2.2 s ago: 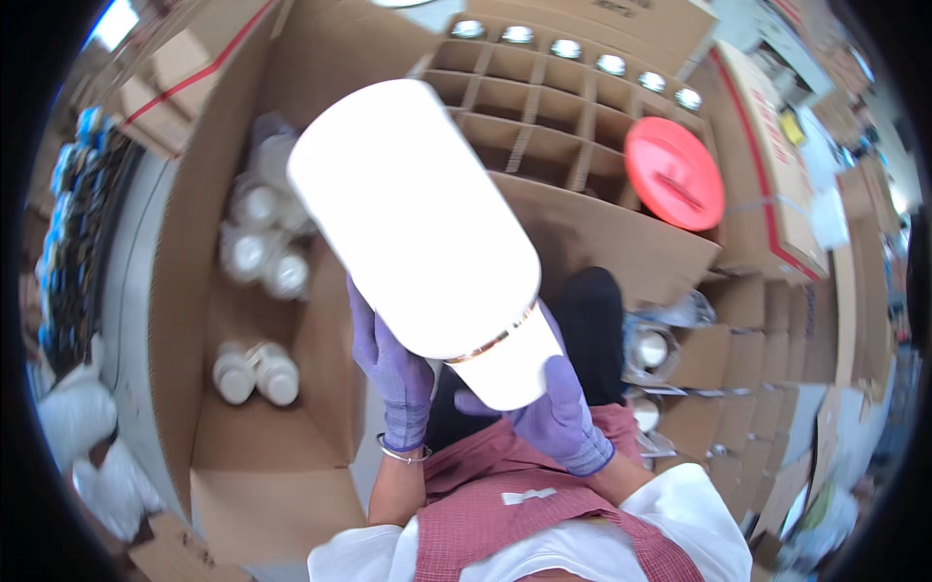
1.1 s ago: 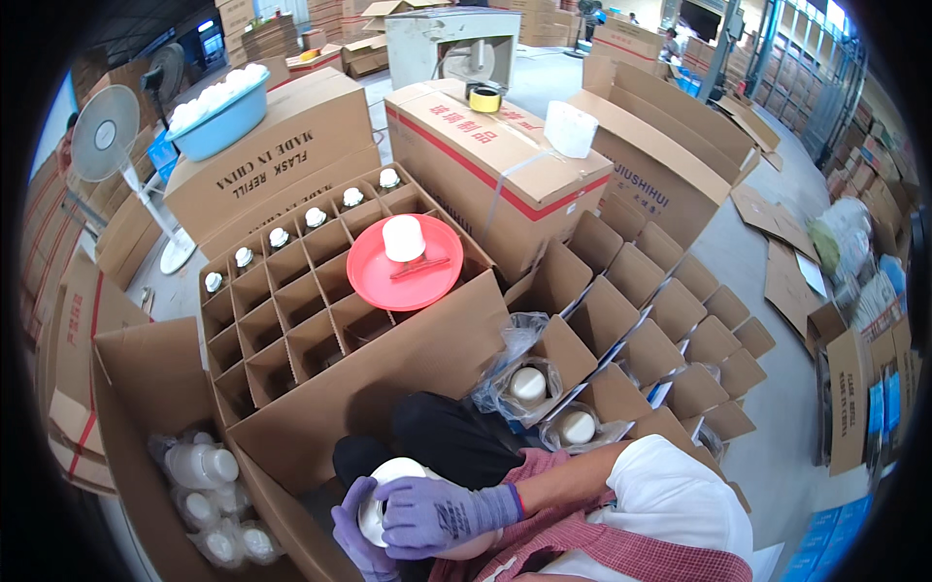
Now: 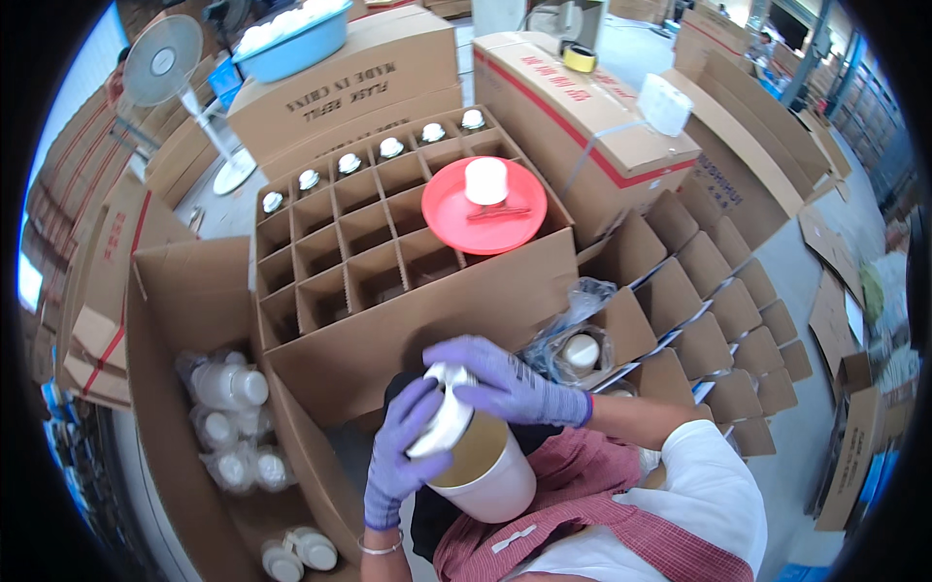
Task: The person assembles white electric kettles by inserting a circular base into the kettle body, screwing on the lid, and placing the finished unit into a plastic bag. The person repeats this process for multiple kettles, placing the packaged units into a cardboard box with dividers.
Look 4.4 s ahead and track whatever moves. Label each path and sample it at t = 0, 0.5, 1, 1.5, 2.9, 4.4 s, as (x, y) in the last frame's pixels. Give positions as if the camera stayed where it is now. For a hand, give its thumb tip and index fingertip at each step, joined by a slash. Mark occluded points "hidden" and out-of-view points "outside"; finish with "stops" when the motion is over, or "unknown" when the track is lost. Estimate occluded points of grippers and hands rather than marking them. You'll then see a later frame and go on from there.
white kettle body: (486, 474) (486, 474) (486, 474) (486, 474) (421, 481) (484, 483)
round white base with black plug: (443, 410) (364, 251) (364, 259) (360, 250) (360, 258) (360, 258)
silver glass flask liner: (472, 122) (472, 122) (479, 121) (437, 117) (492, 461) (490, 462)
left hand: (443, 455)/(429, 394) (382, 289)/(363, 253) (393, 284)/(364, 255) (386, 271)/(353, 245) (418, 499)/(401, 467) (496, 459)/(471, 439)
right hand: (453, 406)/(432, 354) (402, 242)/(397, 235) (471, 134)/(474, 116) (470, 113)/(472, 89) (502, 504)/(470, 456) (492, 396)/(495, 383)

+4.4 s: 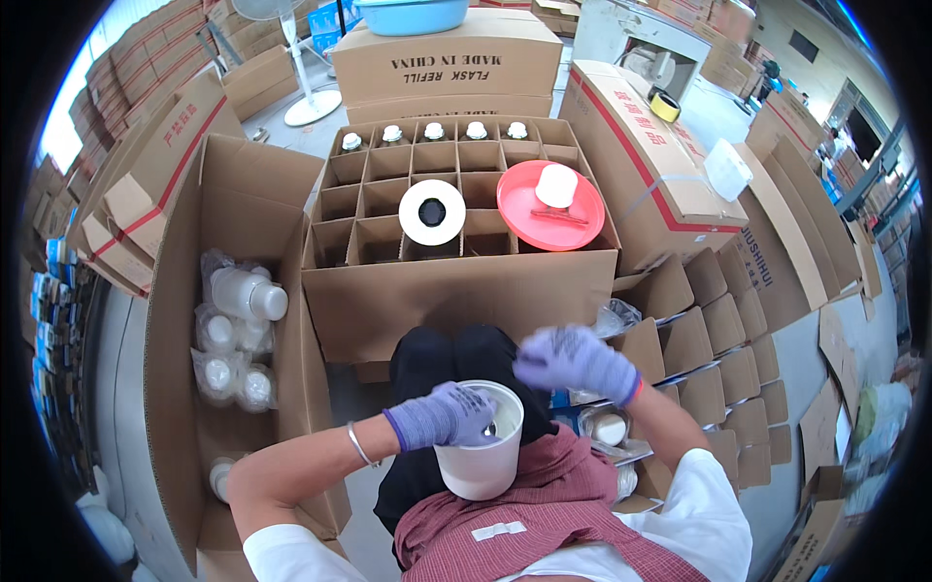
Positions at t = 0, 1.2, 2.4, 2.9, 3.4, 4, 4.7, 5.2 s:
white kettle body: (478, 448) (492, 456) (492, 456) (494, 470) (494, 458) (511, 472) (528, 383) (487, 373)
round white base with black plug: (431, 212) (426, 281) (453, 380) (470, 422) (474, 417) (558, 455) (571, 374) (529, 337)
left hand: (494, 432)/(476, 408) (411, 306)/(437, 271) (455, 427)/(469, 386) (464, 468)/(482, 425) (478, 463)/(483, 416) (479, 442)/(484, 434) (496, 383)/(516, 366) (431, 349)/(447, 343)
right hand: (514, 369)/(519, 360) (461, 306)/(451, 269) (493, 371)/(477, 353) (471, 423)/(470, 386) (473, 407)/(448, 388) (556, 483)/(552, 444) (577, 341)/(564, 322) (553, 380)/(541, 310)

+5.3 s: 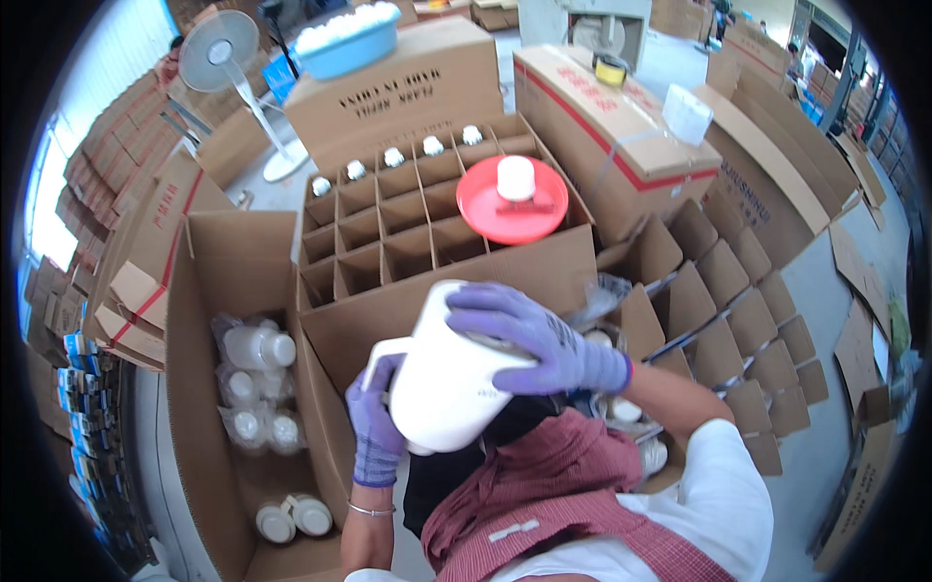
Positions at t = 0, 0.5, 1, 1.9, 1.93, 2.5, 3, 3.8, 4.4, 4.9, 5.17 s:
white kettle body: (449, 375) (359, 272) (377, 265) (392, 383) (392, 380) (392, 396) (413, 399) (479, 424) stops
white cup lid: (515, 178) (511, 184) (439, 275) hidden hidden hidden hidden (499, 493) stops
round white base with black plug: (481, 320) hidden hidden (400, 342) (400, 340) (415, 371) (448, 367) (465, 378) stops
red two-pronged tool: (524, 208) (524, 208) (524, 208) (509, 205) (506, 206) (428, 330) (463, 351) (519, 202) stops
clear plastic bag: (285, 431) (285, 431) (285, 431) (285, 431) (285, 431) (285, 431) (285, 431) (288, 430) (296, 303) (401, 255) (415, 286)
left hand: (388, 369)/(404, 363) (343, 315)/(356, 291) (373, 301)/(390, 280) (340, 370)/(357, 375) (342, 367)/(359, 372) (372, 354)/(388, 354) (384, 368)/(397, 373) (289, 425)/(276, 441) (260, 300)/(276, 285) (416, 294)/(397, 270) (387, 287)/(395, 271)
right hand: (496, 392)/(456, 322) (500, 190)/(505, 154) (455, 291)/(467, 265) (498, 193)/(496, 203) (491, 197)/(489, 206) (445, 345)/(414, 351) (452, 363)/(451, 351) (515, 207)/(517, 192) (321, 324)/(326, 322) (402, 192)/(386, 217) (443, 289)/(430, 267)

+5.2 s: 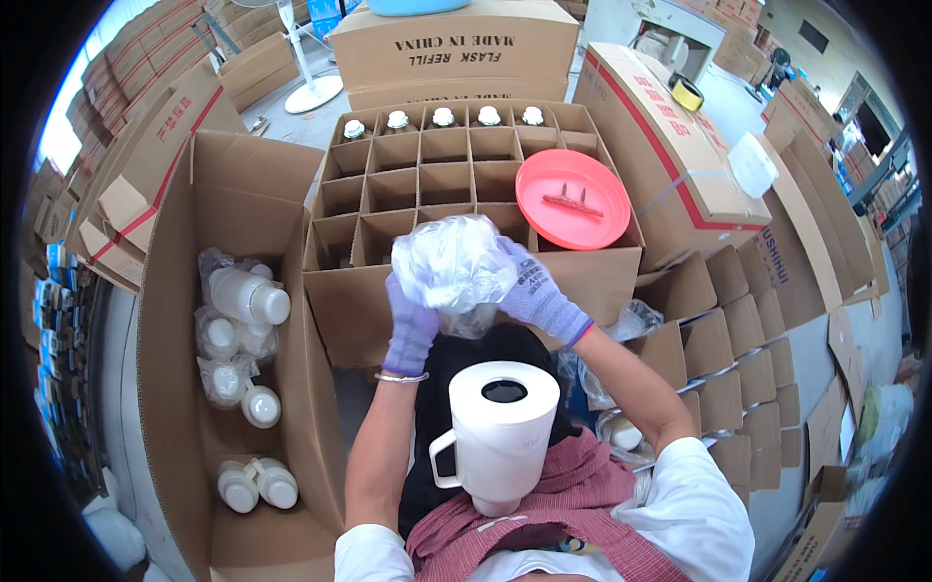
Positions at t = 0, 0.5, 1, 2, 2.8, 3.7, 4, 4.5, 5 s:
white kettle body: (501, 436) (501, 436) (490, 433) (798, 407) (788, 461) hidden hidden hidden hidden
white cup lid: (497, 505) (497, 505) hidden hidden (806, 441) hidden hidden hidden hidden
clear plastic bag: (453, 266) (477, 384) (484, 436) (777, 426) (786, 462) hidden hidden hidden hidden
white kettle body: (237, 292) (237, 292) (237, 292) (237, 292) (237, 292) (237, 292) (237, 292) (243, 278) (477, 426)
white cup lid: (271, 304) (271, 304) (271, 304) (271, 304) (271, 304) (271, 304) (271, 304) (274, 311) (349, 393)
left hand: (422, 262)/(432, 245) (413, 434)/(414, 393) (402, 474)/(398, 439) (680, 493)/(696, 479) (574, 410)/(589, 398) (460, 389)/(468, 365) (268, 329)/(264, 325) (256, 309)/(270, 294) (398, 407)/(401, 377)
right hand: (482, 276)/(474, 248) (542, 376)/(552, 356) (537, 501)/(533, 488) (741, 482)/(761, 474) (793, 452)/(804, 432) (791, 449)/(797, 449) (807, 405)/(813, 405) (578, 325)/(576, 277) (506, 416)/(509, 404)

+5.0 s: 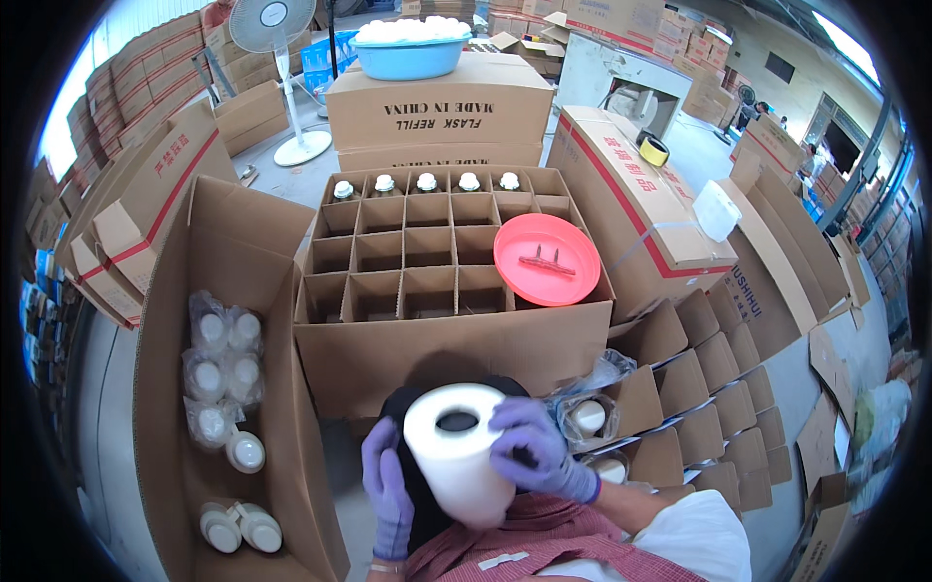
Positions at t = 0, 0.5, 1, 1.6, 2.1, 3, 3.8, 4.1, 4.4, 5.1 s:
white kettle body: (466, 469) (480, 481) (473, 488) (474, 483) (465, 486) (465, 486) (453, 473) (446, 496) (446, 537) (379, 476)
white cup lid: (341, 436) (508, 546) (507, 542) (505, 536) hidden hidden (524, 530) (535, 513) (536, 527) (540, 314)
round white base with black plug: (457, 420) (477, 436) (462, 442) (461, 417) (451, 271) (459, 275) stops
silver glass flask liner: (510, 182) (510, 182) (510, 182) (510, 182) (510, 182) (513, 149) (429, 420) (406, 474) hidden hidden
left hand: (392, 451)/(394, 424) (405, 431)/(429, 411) (452, 485)/(458, 418) (451, 462)/(455, 401) (399, 313)/(404, 299) (396, 293)/(386, 267) (400, 438)/(383, 378) (403, 492)/(393, 458) (418, 557)/(400, 510) (375, 495)/(361, 466)
right hand: (494, 457)/(497, 444) (509, 454)/(496, 444) (487, 481)/(466, 449) (477, 437)/(470, 380) (444, 285)/(456, 245) (521, 151)/(524, 130) (532, 459)/(525, 427) (518, 537)/(521, 490) (519, 556)/(528, 497) (535, 345)/(534, 306)

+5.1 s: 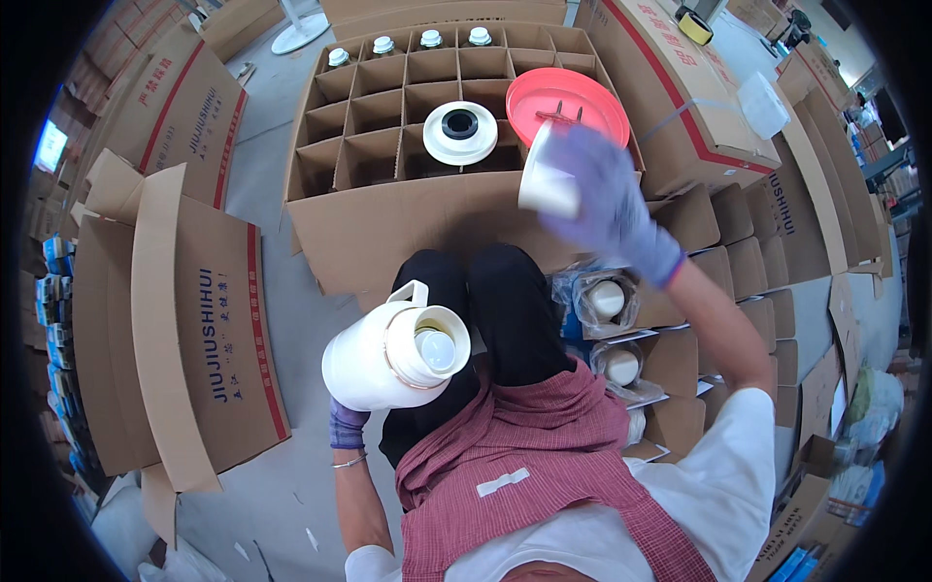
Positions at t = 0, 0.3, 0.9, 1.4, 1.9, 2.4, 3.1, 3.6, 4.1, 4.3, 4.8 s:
white kettle body: (386, 358) (389, 353) (390, 339) (419, 330) (473, 377) (473, 377) (487, 408) (516, 435) (521, 322) (527, 319) (507, 319)
white cup lid: (552, 172) (583, 136) stops
round white base with black plug: (460, 131) (460, 131) (460, 131) (460, 131) (450, 132) (458, 271) (485, 365) (579, 429) (590, 313) (599, 315) (581, 285)
left hand: (378, 381)/(363, 349) (380, 389)/(366, 360) (397, 381)/(387, 359) (391, 311)/(387, 282) (462, 271)/(459, 253) (454, 333)/(465, 270) (465, 386)/(470, 337) (484, 383)/(496, 377) (483, 345)/(504, 317) (483, 325)/(503, 302) (448, 288)/(468, 276)
right hand: (545, 210)/(544, 160) (507, 166)/(505, 113) (401, 340)/(397, 239) (536, 391)/(525, 338) (460, 144)/(429, 118) (483, 264)/(468, 273) (479, 362)/(448, 326) (564, 414)/(531, 379) (568, 275)/(550, 255) (573, 279)/(565, 247) (578, 286)/(556, 230)

